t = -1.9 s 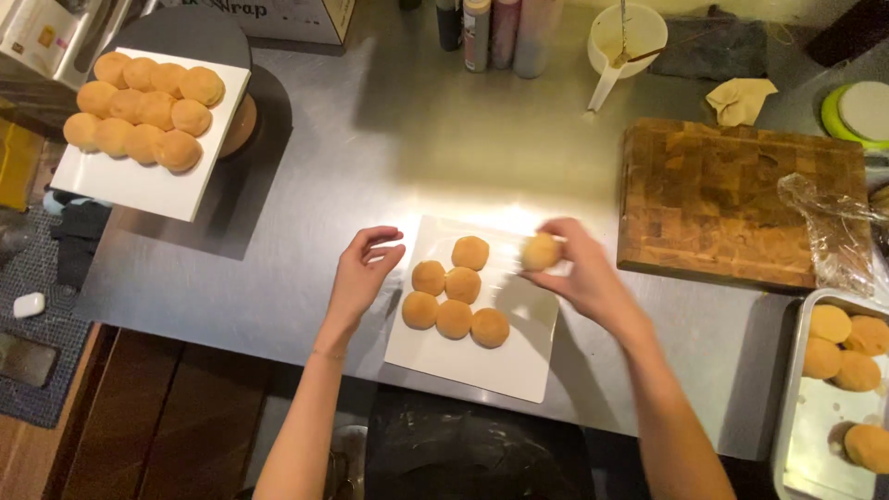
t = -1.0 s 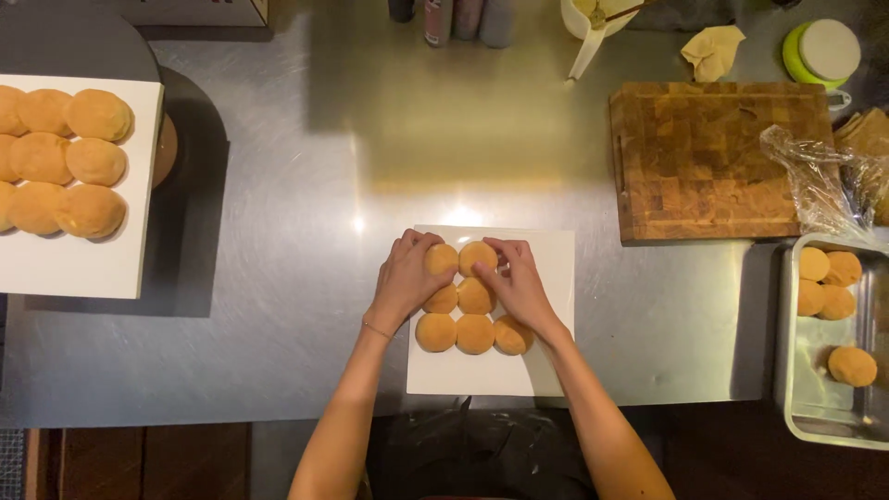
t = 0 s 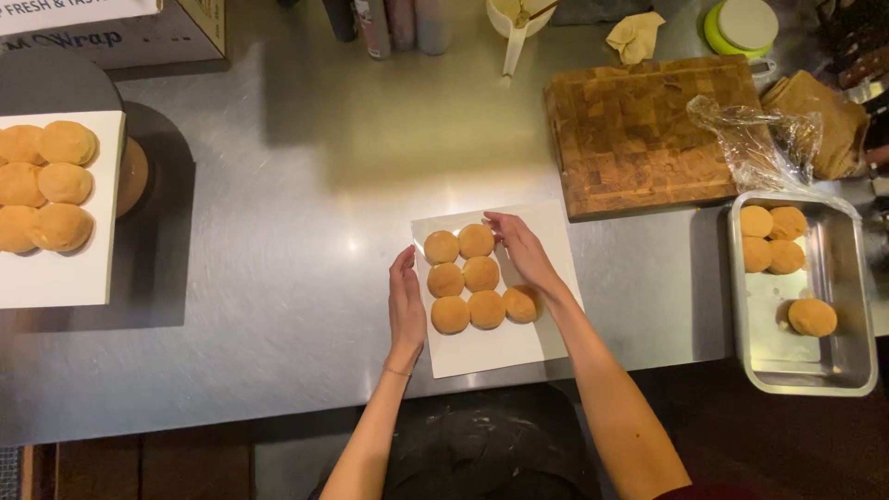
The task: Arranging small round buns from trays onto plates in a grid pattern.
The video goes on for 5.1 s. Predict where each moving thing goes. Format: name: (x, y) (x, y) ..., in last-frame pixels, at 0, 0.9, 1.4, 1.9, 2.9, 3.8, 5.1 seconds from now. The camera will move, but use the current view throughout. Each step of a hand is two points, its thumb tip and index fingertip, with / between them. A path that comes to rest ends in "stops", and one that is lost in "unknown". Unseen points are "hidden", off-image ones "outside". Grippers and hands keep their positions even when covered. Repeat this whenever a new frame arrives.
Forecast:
small round golden bun: (785, 257) (785, 257) (792, 254) (822, 264) (521, 272) stops
small round pale bun: (754, 222) (754, 222) (754, 222) (754, 222) (754, 222) (754, 224) (521, 238)
left hand: (406, 269)/(410, 247) (417, 273)/(406, 257) (538, 301)/(514, 287) (457, 324)/(433, 310) (435, 290)/(430, 277) (424, 291)/(406, 282) (413, 308)/(395, 296)
right hand: (503, 218)/(485, 215) (828, 296)/(830, 285) (774, 270)/(818, 239) (799, 265)/(849, 253) (539, 245)/(520, 239) (744, 234)/(779, 209) (509, 242)/(529, 222)

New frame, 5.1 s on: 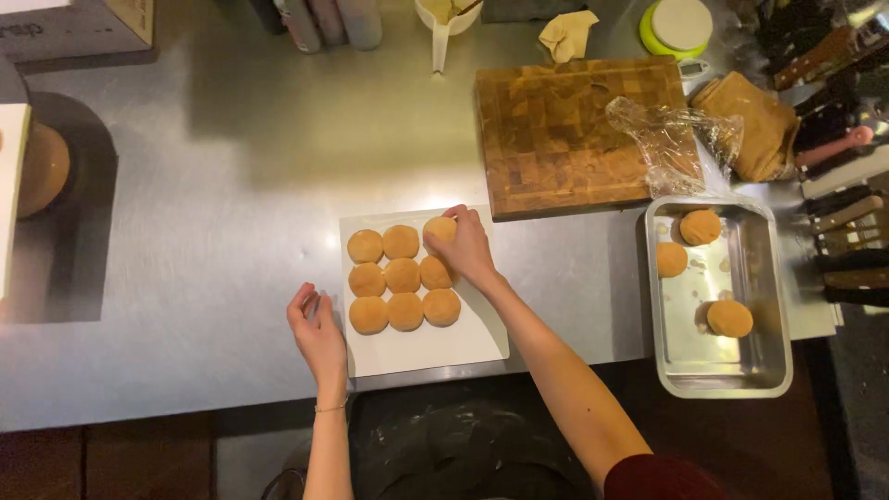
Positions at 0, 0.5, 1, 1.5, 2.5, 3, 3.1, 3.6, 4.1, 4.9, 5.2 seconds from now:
small round golden bun: (671, 260) (671, 260) (671, 260) (671, 260) (671, 260) (663, 259) (655, 257) (697, 256) (480, 295) stops
small round golden bun: (729, 318) (729, 318) (729, 318) (729, 318) (729, 318) (722, 309) (719, 307) (734, 312) (556, 270) (514, 292) (499, 282)
left hand: (319, 300)/(303, 287) (335, 304)/(335, 292) (344, 302)/(338, 287) (353, 306)/(341, 289) (424, 282)/(433, 258) (661, 275)/(681, 241) (647, 259)/(667, 241) (701, 272)/(704, 233) (494, 315)/(477, 271) (461, 331)/(453, 320) (475, 328)/(477, 311)
right hand: (424, 236)/(447, 216) (450, 222)/(447, 221) (421, 252)/(431, 217) (432, 236)/(427, 217) (660, 321)/(658, 313) (708, 333)/(741, 292) (712, 328)/(737, 288) (722, 315)/(757, 298) (549, 288)/(551, 257) (499, 304)/(516, 279) (486, 294)/(500, 266)

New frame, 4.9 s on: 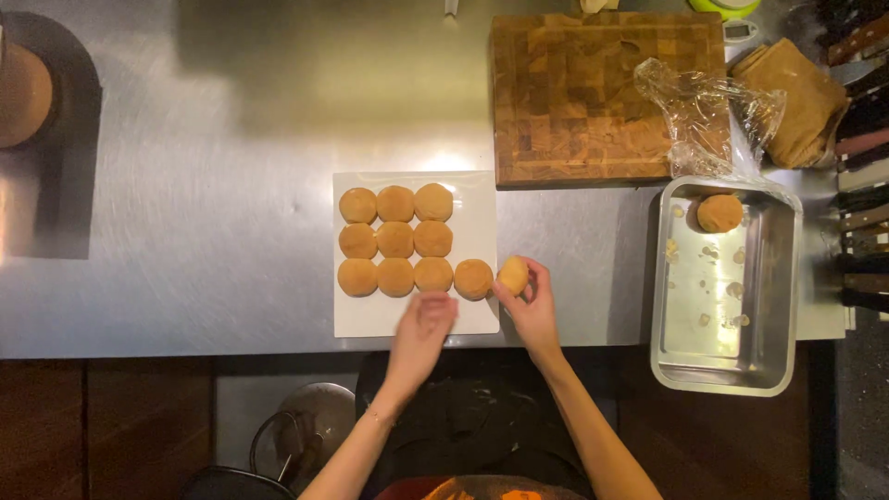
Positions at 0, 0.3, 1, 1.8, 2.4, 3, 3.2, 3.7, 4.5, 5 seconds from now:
small round golden bun: (513, 275) (499, 263) (468, 236) stops
small round browned bun: (720, 212) (720, 212) (720, 212) (720, 212) (709, 214) (724, 202) (623, 175) (164, 148) outside outside
left hand: (453, 313)/(446, 299) (468, 310)/(472, 292) (450, 317)/(461, 301) (425, 322)/(438, 306) (441, 185)/(438, 176) (432, 195)/(410, 161) (280, 208)/(250, 174) outside outside outside
right hand: (496, 287)/(517, 261) (483, 275)/(501, 247) (461, 252)/(472, 215) (507, 223)/(507, 213) (684, 209)/(738, 214) (741, 199)/(726, 188) (615, 168)/(625, 155) (124, 141)/(151, 128) outside outside

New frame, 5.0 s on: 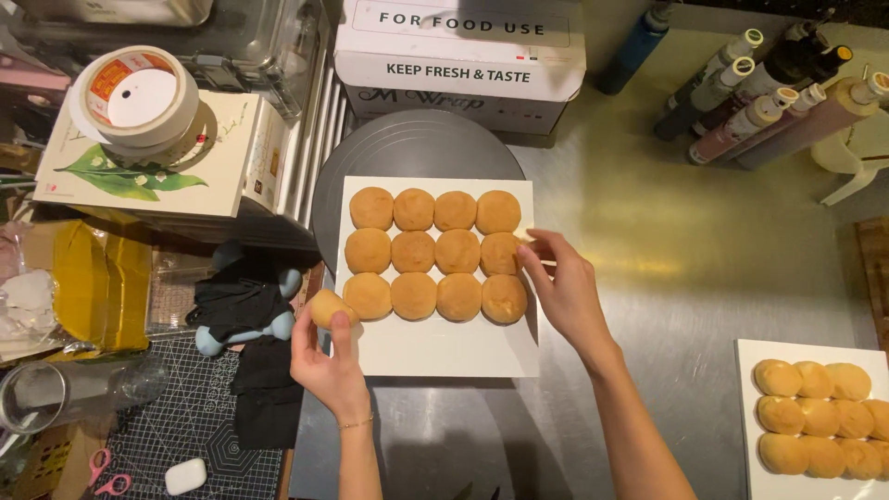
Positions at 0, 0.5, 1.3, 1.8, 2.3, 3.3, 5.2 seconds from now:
small round golden bun: (331, 310) (413, 357) (859, 377) (872, 379) stops
left hand: (343, 313)/(320, 300) (452, 369)/(406, 341) (884, 373)/(867, 358) outside/(884, 376) (818, 451)/(784, 422) (840, 404)/(831, 382) (582, 444)/(577, 410)
right hand: (518, 252)/(530, 225) (665, 346)/(637, 321) (882, 388)/(888, 365) outside outside (862, 341)/(857, 332) (753, 380)/(756, 354)

